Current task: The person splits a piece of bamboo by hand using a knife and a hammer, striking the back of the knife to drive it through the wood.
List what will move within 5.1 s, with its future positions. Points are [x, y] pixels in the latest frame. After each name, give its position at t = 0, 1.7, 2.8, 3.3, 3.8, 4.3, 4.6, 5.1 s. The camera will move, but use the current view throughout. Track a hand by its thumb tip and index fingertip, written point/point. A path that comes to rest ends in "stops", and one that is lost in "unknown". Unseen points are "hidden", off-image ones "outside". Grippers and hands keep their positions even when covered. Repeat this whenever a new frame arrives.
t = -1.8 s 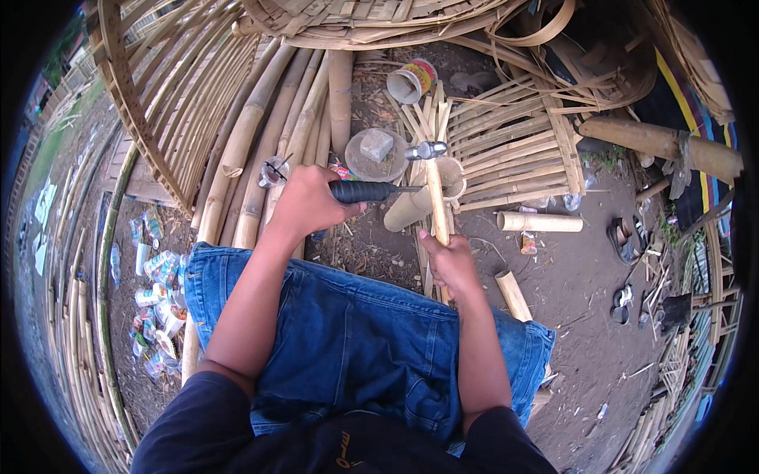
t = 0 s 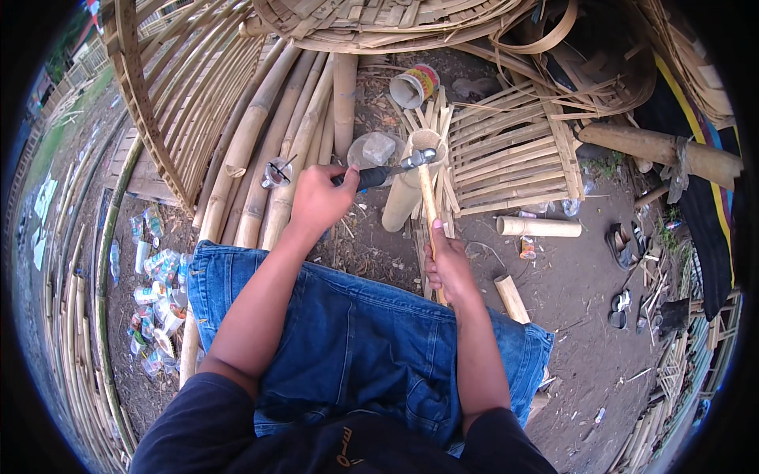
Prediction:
black-handled knife: hidden [384, 181] [375, 175] [391, 187] [397, 197] [397, 193] [394, 193] [395, 185]
hammer with wooden handle: hidden [425, 204] [446, 196] [558, 182] [446, 196] [553, 177] [428, 215] [442, 210]

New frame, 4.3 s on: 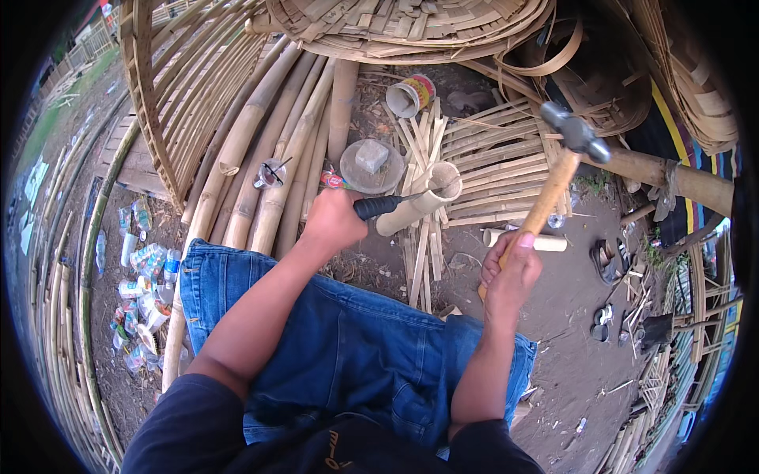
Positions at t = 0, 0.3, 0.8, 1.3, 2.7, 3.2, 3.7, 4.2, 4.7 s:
black-handled knife: [394, 201] [391, 201] [392, 193] [368, 177] [387, 182] [393, 187] [394, 184] [399, 188] [400, 191]
hammer with wooden handle: [549, 196] [423, 225] [438, 221] [431, 245] [431, 201] [608, 251] [440, 211] [479, 206] [439, 219]
thick hollow bamboo tube: [419, 200] [420, 200] [416, 196] [397, 176] [412, 187] [412, 189] [414, 190] stops
left hand: [353, 219]/[363, 199] [350, 220]/[354, 166] [352, 216]/[351, 164] [341, 208]/[334, 164] [348, 205]/[354, 190] [356, 212]/[362, 196] [355, 207]/[360, 195] [355, 215]/[363, 201] [359, 215]/[363, 202]
right hand: [518, 237]/[493, 258] [424, 250]/[425, 279] [448, 240]/[440, 272] [434, 254]/[428, 285] [431, 229]/[428, 262] [559, 246]/[514, 243] [437, 238]/[435, 272] [454, 238]/[447, 257] [438, 239]/[435, 270]

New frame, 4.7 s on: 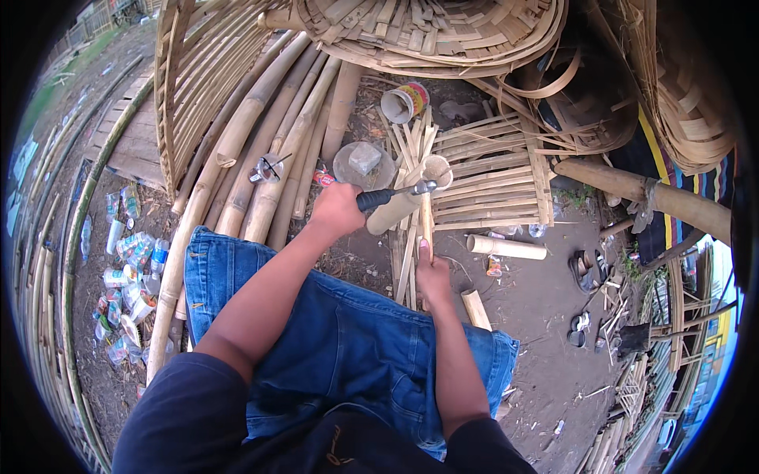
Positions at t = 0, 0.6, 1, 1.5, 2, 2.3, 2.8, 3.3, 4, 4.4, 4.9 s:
black-handled knife: [391, 193] [377, 191] [382, 210] [391, 168] [373, 205] [367, 205] [366, 203] [363, 206] [374, 192] [360, 171] [357, 188]
hammer with wooden handle: [427, 222] [420, 241] [455, 228] [476, 238] [473, 231] [465, 227] [481, 195] [467, 210] [441, 217] [474, 203] [430, 200]
thick hollow bamboo tube: [408, 198] [400, 190] [409, 195] [444, 158] [415, 209] [405, 209] [401, 203] [397, 208] [410, 195] [389, 180] [391, 192]
left hand: [352, 214]/[356, 203] [347, 219]/[347, 210] [388, 229]/[374, 232] [391, 202]/[364, 207] [349, 220]/[339, 207] [335, 208]/[330, 196] [328, 215]/[327, 202] [324, 212]/[322, 200] [333, 197]/[326, 188] [334, 195]/[325, 187] [321, 202]/[315, 195]
right hand: [426, 240]/[422, 269] [421, 257]/[418, 285] [450, 243]/[440, 269] [470, 242]/[457, 267] [466, 241]/[454, 266] [460, 237]/[450, 265] [472, 211]/[464, 241] [469, 226]/[458, 246] [455, 226]/[446, 237] [463, 224]/[448, 240] [428, 221]/[421, 239]

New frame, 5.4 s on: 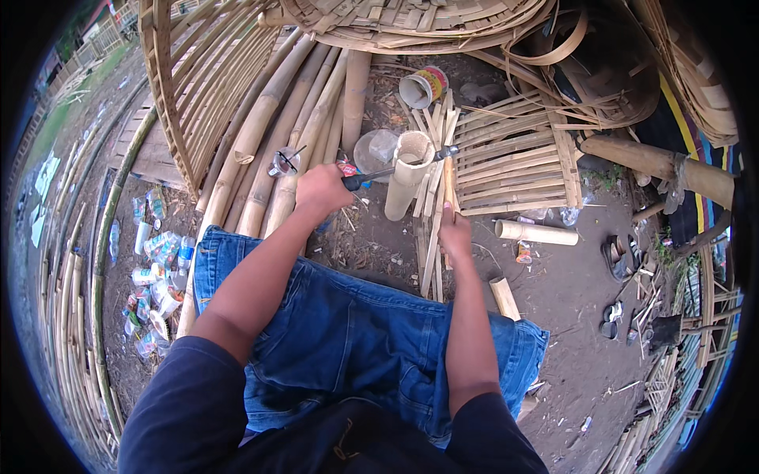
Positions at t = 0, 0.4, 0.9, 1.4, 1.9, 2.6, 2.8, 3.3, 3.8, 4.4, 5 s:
black-handled knife: [375, 175] [378, 169] [383, 172] [380, 171] [391, 170] [379, 169] [375, 170] [375, 174] [359, 169] [387, 164] [391, 161]
hammer with wooden handle: [449, 186] [500, 152] [465, 197] [449, 183] [469, 173] [478, 158] [631, 197] [465, 191] [473, 188] [481, 177] [423, 183]
thick hollow bamboo tube: [407, 174] [409, 172] [414, 172] [412, 170] [422, 170] [409, 168] [404, 169] [407, 171] [393, 172] [420, 162] [424, 163]
left hand: [340, 193]/[334, 187] [342, 187]/[337, 181] [349, 192]/[342, 184] [346, 188]/[343, 181] [352, 186]/[348, 180] [345, 183]/[338, 177] [339, 185]/[334, 179] [333, 188]/[330, 178] [313, 170]/[312, 166] [348, 189]/[343, 180] [364, 183]/[352, 172]
right hand: [447, 204]/[441, 225] [496, 176]/[486, 201] [460, 214]/[456, 226] [450, 202]/[449, 218] [491, 202]/[483, 212] [481, 186]/[476, 208] [569, 182]/[537, 180] [463, 207]/[459, 233] [471, 201]/[466, 226] [480, 192]/[474, 217] [426, 208]/[428, 231]

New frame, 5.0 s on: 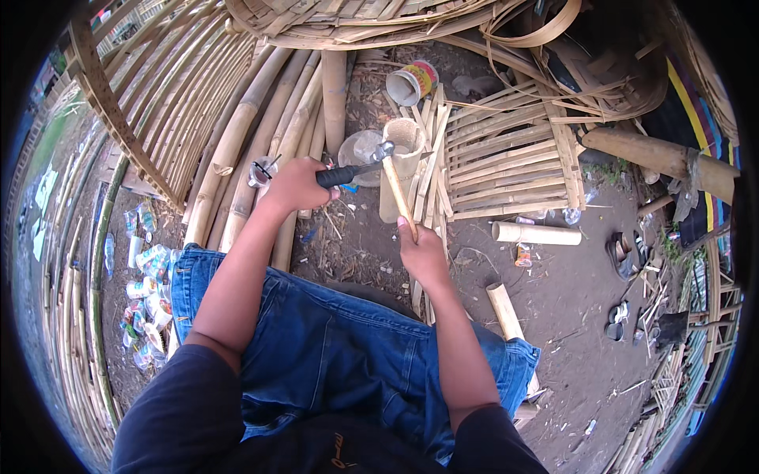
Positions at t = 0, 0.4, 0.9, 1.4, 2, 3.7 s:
black-handled knife: [362, 169] [360, 170] [360, 171] [369, 180] stops
hammer with wooden handle: [397, 192] [404, 187] [631, 104] [416, 196] [587, 201] [410, 197]
thick hollow bamboo tube: [398, 169] [395, 173] [383, 174] [392, 181] stops
left hand: [333, 195]/[321, 184] [338, 179]/[335, 176] [321, 154]/[325, 173] [328, 162]/[325, 172] [327, 160]/[326, 167] [350, 213]/[339, 215]
right hand: [400, 220]/[405, 244] [409, 221]/[413, 246] [590, 143]/[535, 173] [409, 229]/[410, 255] [469, 210]/[444, 229] [409, 231]/[411, 261]

